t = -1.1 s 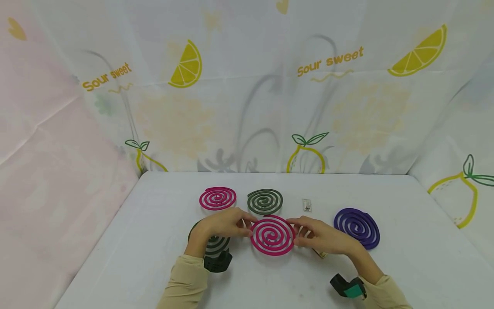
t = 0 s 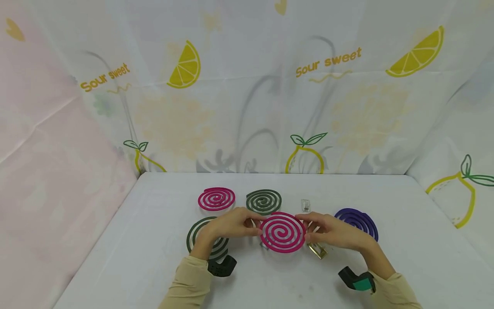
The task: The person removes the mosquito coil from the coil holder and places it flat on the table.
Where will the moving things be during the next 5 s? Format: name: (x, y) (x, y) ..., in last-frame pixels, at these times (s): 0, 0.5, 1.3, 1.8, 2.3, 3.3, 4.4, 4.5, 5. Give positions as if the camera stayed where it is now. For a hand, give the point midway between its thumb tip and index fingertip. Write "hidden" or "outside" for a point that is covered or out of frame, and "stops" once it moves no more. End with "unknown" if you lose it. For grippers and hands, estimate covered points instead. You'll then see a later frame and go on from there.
pink mosquito coil: (282, 233) (286, 229) (294, 222) (298, 222) (305, 219) (319, 217) (333, 214) (334, 214) (337, 214)
left hand: (261, 229) (264, 224) (272, 219) (275, 219) (283, 217) (298, 215) (312, 210) stops
right hand: (296, 230) (299, 225) (306, 214) (308, 214) (314, 211) (330, 209) (344, 207) stops

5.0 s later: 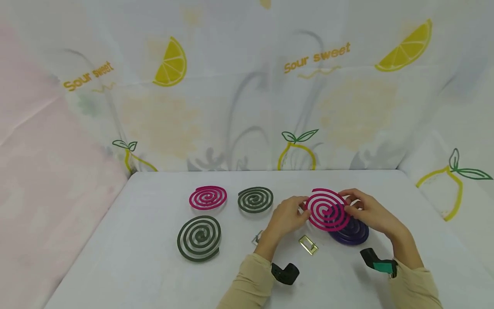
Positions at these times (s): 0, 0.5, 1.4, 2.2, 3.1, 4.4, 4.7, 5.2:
pink mosquito coil: (328, 210) (334, 212) (343, 220) (346, 222) stops
left hand: (306, 206) (312, 209) (322, 217) (325, 220) (326, 221) (317, 208) (308, 201) (298, 193)
right hand: (339, 202) (343, 203) (352, 211) (355, 215) (354, 215) (348, 205) (343, 200) (335, 198)

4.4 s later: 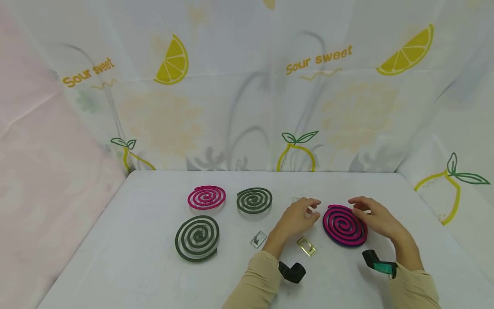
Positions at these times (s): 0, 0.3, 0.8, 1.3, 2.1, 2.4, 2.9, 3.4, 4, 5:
left hand: (316, 209) (308, 202) (298, 194) (268, 185) (248, 186) (245, 187) (245, 190) (242, 191) stops
right hand: (347, 207) (342, 202) (334, 200) (315, 200) (292, 202) (285, 202) (274, 198) (269, 197) stops

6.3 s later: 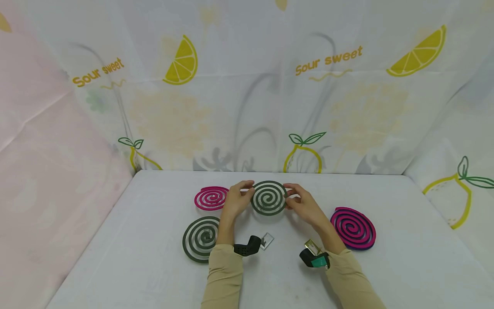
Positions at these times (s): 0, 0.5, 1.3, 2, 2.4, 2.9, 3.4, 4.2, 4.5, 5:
dark green mosquito coil: (269, 198) (272, 197) (279, 198) (285, 198) (289, 199) (296, 199) (301, 201) (308, 203) (309, 204) (314, 206)
left hand: (250, 186) (253, 186) (259, 187) (264, 188) (269, 190) (275, 191) (280, 193) (286, 197) (289, 198) (292, 201)
right hand: (282, 193) (285, 191) (292, 190) (298, 190) (302, 190) (307, 189) (313, 191) (319, 193) (321, 193) (325, 195)

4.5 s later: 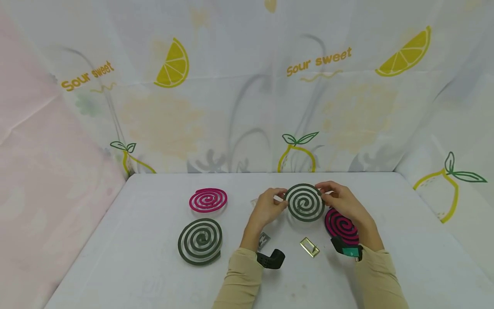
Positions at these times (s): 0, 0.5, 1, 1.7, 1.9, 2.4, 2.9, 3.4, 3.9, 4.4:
dark green mosquito coil: (304, 203) (309, 205) (315, 207) (323, 209) (325, 210) (330, 213) (335, 216) (341, 219) (343, 223) (344, 224)
left hand: (284, 197) (288, 200) (293, 204) (301, 209) (303, 209) (308, 213) (314, 216) (319, 220) (321, 223) (321, 224)
right hand: (316, 192) (319, 193) (324, 195) (331, 195) (332, 196) (338, 199) (342, 201) (346, 205) (348, 208) (348, 209)

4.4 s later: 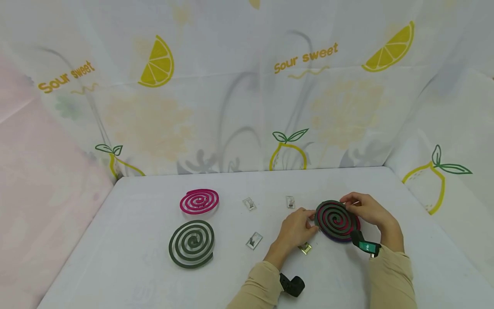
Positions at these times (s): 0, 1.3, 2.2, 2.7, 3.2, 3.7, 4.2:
left hand: (314, 221) (315, 220) (313, 216) (305, 207) (298, 205) (282, 200) (266, 197)
right hand: (340, 205) (340, 203) (335, 198) (329, 195) (319, 194) (307, 193) (295, 195)

